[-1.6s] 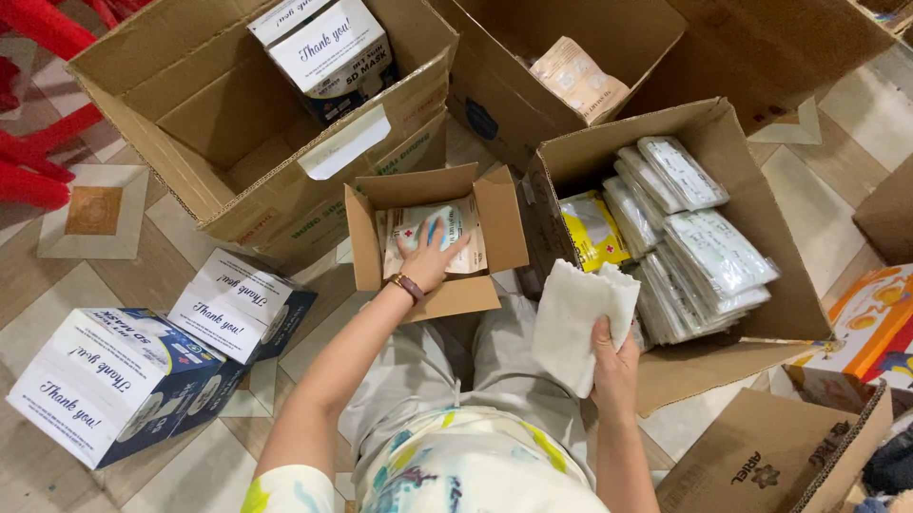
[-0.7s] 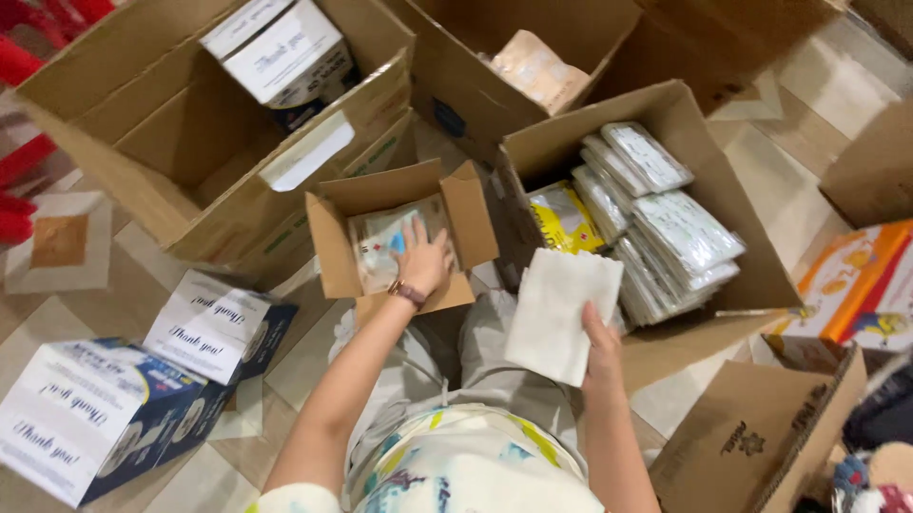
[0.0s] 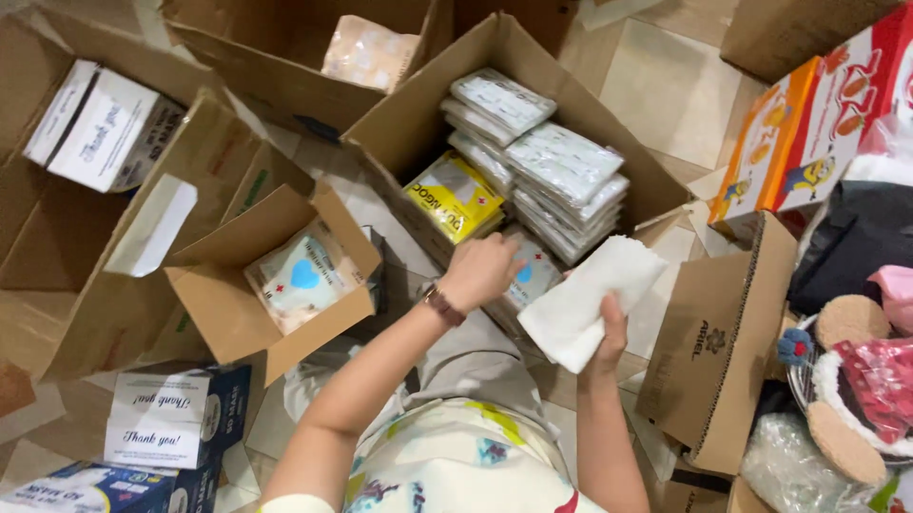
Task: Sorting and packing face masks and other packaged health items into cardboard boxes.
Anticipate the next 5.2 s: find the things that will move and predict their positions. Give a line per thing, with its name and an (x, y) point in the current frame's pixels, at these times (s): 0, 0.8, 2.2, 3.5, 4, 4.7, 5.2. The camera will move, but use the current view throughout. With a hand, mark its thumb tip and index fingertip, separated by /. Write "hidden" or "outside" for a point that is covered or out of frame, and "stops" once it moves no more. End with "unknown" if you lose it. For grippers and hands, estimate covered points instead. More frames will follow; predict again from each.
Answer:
white cloth: (589, 302) (614, 299) (310, 368) (470, 353) (331, 334) (408, 287) (456, 297)
beige mask pack with blue heart: (525, 275) (520, 271) (396, 282) (389, 310) (401, 277) (291, 312) (306, 279)
left hand: (524, 264)/(519, 251) (491, 266)/(484, 259) (356, 301)/(390, 276) (344, 310)/(367, 287) (376, 324)/(387, 293) (300, 329)/(271, 269) (326, 295)/(331, 250)
right hand: (605, 302)/(586, 271) (649, 289)/(606, 262) (318, 401)/(288, 375) (452, 322)/(439, 303) (343, 373)/(319, 339) (404, 300)/(409, 264) (453, 300)/(452, 292)

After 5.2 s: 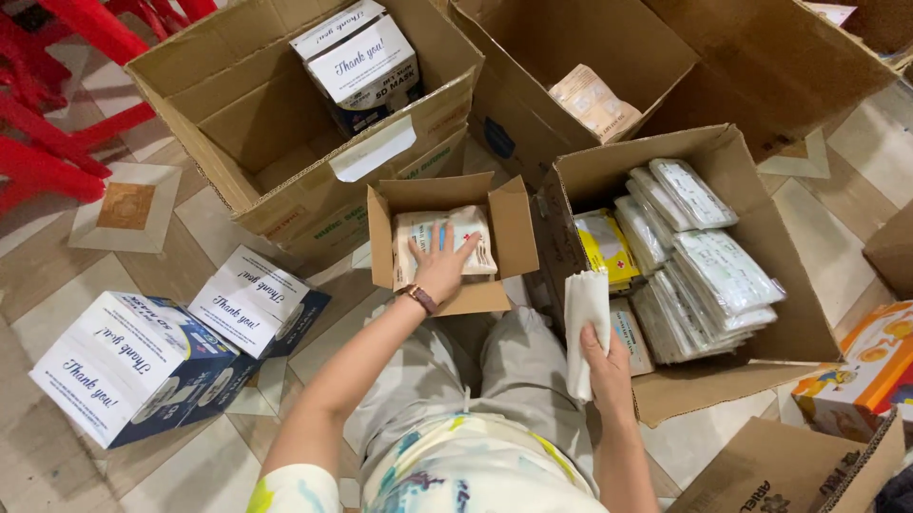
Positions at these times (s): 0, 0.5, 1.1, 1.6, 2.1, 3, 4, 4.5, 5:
white cloth: (586, 328) (588, 328) (740, 374) (706, 386) (697, 381) (662, 359) (523, 313) (551, 324) (583, 346)
beige mask pack with blue heart: (629, 339) (629, 339) (629, 339) (629, 339) (635, 324) (737, 324) (583, 298) (547, 300) (562, 318)
left hand: (450, 267)/(478, 233) (471, 274)/(466, 247) (600, 278)/(596, 271) (613, 305)/(613, 299) (577, 313)/(575, 297) (646, 308)/(655, 301) (519, 298)/(549, 283) (503, 287)/(556, 277) (535, 292)/(524, 245)
right hand: (587, 329)/(579, 322) (589, 326)/(584, 314) (782, 382)/(766, 342) (759, 393)/(733, 365) (761, 386)/(730, 355) (697, 370)/(675, 359) (506, 352)/(523, 311) (533, 366)/(562, 325) (567, 369)/(574, 340)

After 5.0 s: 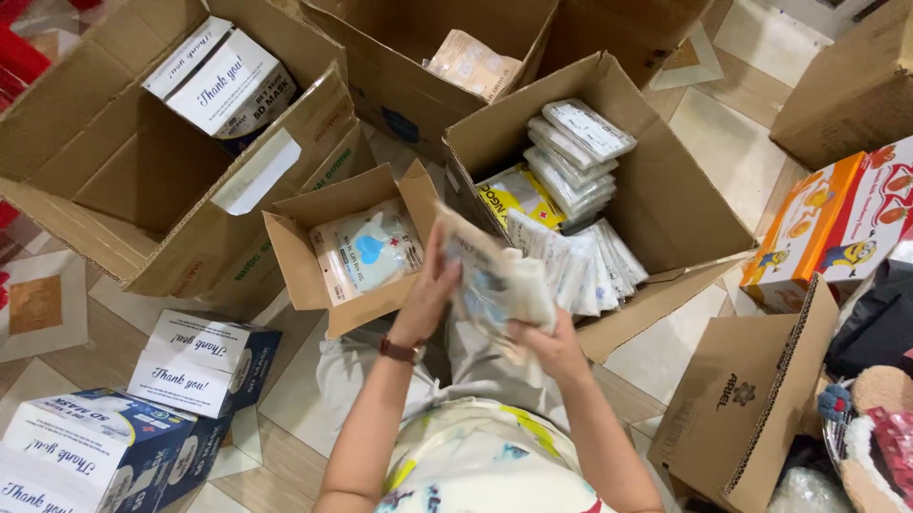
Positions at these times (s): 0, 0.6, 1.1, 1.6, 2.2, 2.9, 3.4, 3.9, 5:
white cloth: (531, 302) (542, 268) (444, 232) (448, 301) (493, 306) (409, 243) (404, 262) (411, 240) (411, 240)
beige mask pack with blue heart: (482, 282) (457, 262) (437, 293) (409, 214) (377, 245) (366, 236) stops
stack of white mask packs in clear wrap: (581, 266) (581, 266) (581, 266) (581, 266) (581, 266) (581, 266) (581, 266) (597, 260) (626, 250)
left hand: (457, 265)/(439, 223) (422, 270)/(451, 253) (411, 295)/(446, 267) (409, 263)/(402, 231) (387, 272)/(396, 230) (403, 283)/(395, 274) (449, 259)/(435, 257) (550, 244)/(589, 243) (616, 222)/(630, 195)
right hand: (511, 328)/(513, 300) (510, 302)/(549, 254) (433, 273)/(431, 228) (450, 324)/(445, 291) (494, 298)/(492, 279) (408, 269)/(391, 225) (527, 238)/(531, 244) (555, 330)/(551, 329) (549, 293)/(553, 265)

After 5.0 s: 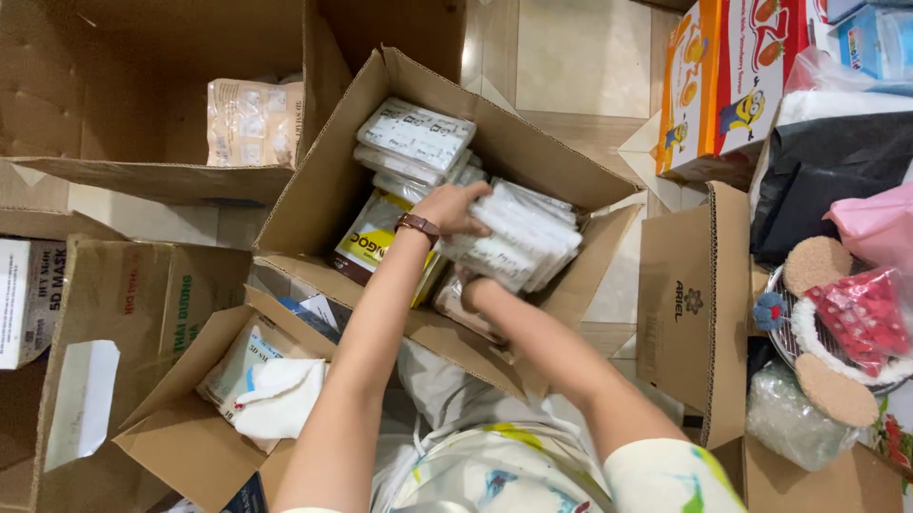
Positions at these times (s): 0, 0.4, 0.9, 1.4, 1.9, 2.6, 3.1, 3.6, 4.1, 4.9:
stack of white mask packs in clear wrap: (516, 237) (547, 196) (544, 193) (544, 189) (539, 200) (543, 198) (526, 194) (514, 185) stops
left hand: (483, 235)/(486, 190) (523, 230)/(551, 182) (508, 208)/(562, 189) (534, 168)/(575, 151) (511, 205)/(569, 166) (502, 223)/(546, 167) (493, 197)/(542, 165) (482, 190)/(506, 147) (472, 204)/(501, 166) (478, 224)/(493, 185)
right hand: (469, 299)/(461, 265) (495, 269)/(488, 238) (506, 250)/(511, 171) (483, 241)/(501, 222) (493, 268)/(495, 240) (485, 250)/(491, 234) (477, 249)/(485, 227) (479, 254)/(488, 249) (486, 247)/(473, 252) (473, 256)/(475, 248)

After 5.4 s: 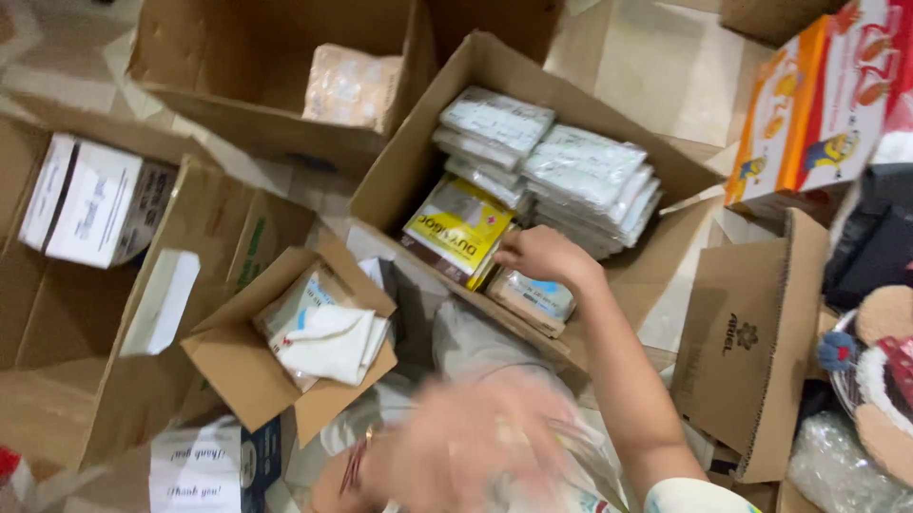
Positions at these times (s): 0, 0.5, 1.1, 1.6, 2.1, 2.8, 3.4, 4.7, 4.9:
white cloth: (335, 343) (298, 357) (322, 327) (639, 341) (716, 340) (697, 329) (550, 306) (359, 464) (383, 426)
beige mask pack with blue heart: (535, 292) (535, 292) (535, 292) (535, 292) (535, 292) (539, 272) (506, 348) (291, 485) (310, 452)
left hand: (498, 479)/(532, 476) outside (312, 406)/(292, 371) (557, 319)/(568, 293) (518, 289)/(521, 262) (518, 267)/(499, 261) (495, 341)/(499, 307) (321, 477)/(339, 397) (311, 429)/(342, 371)
right hand: (498, 258)/(504, 252) (304, 358)/(283, 323) (351, 345)/(340, 318) (635, 367)/(623, 306) (752, 356)/(720, 281) (733, 343)/(690, 276) (557, 337)/(565, 275) outside/(335, 491) (408, 458)/(369, 439)

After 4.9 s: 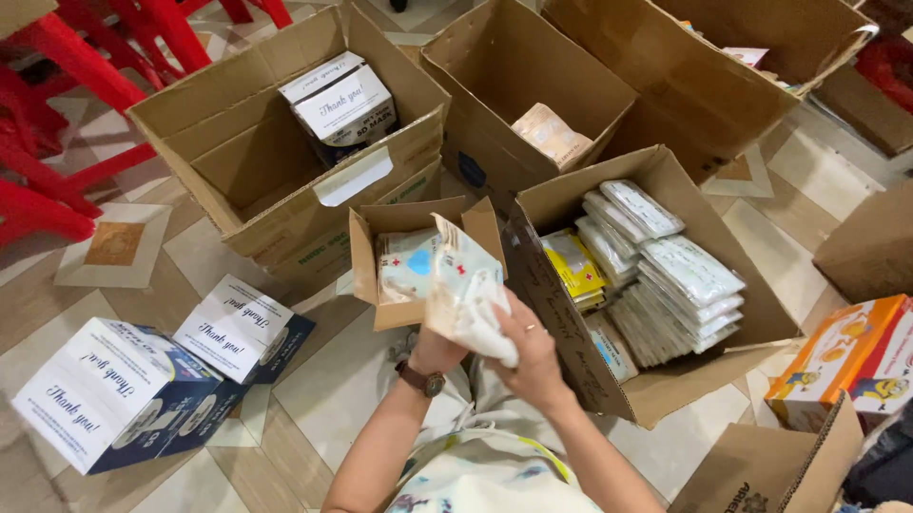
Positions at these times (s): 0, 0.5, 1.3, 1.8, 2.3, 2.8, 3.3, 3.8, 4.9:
white cloth: (482, 321) (555, 295) (482, 245) (533, 320) (547, 333) (540, 332) (737, 373) (720, 416) (722, 401)
beige mask pack with blue heart: (462, 278) (466, 294) (456, 299) (494, 256) (424, 253) (418, 256) (405, 260) stops
left hand: (438, 285)/(476, 268) (429, 303)/(446, 279) (421, 307)/(477, 280) (493, 279)/(482, 245) (425, 272)/(444, 247) (439, 294)/(437, 270) (527, 281)/(539, 262) (606, 326)/(602, 326) (587, 335)/(575, 336)
right hand: (486, 355)/(492, 305) (549, 298)/(537, 292) (473, 272)/(483, 234) (528, 323)/(533, 300) (549, 330)/(542, 323) (543, 330)/(536, 320) (734, 376)/(709, 337) (743, 418)/(720, 390) (746, 401)/(707, 378)

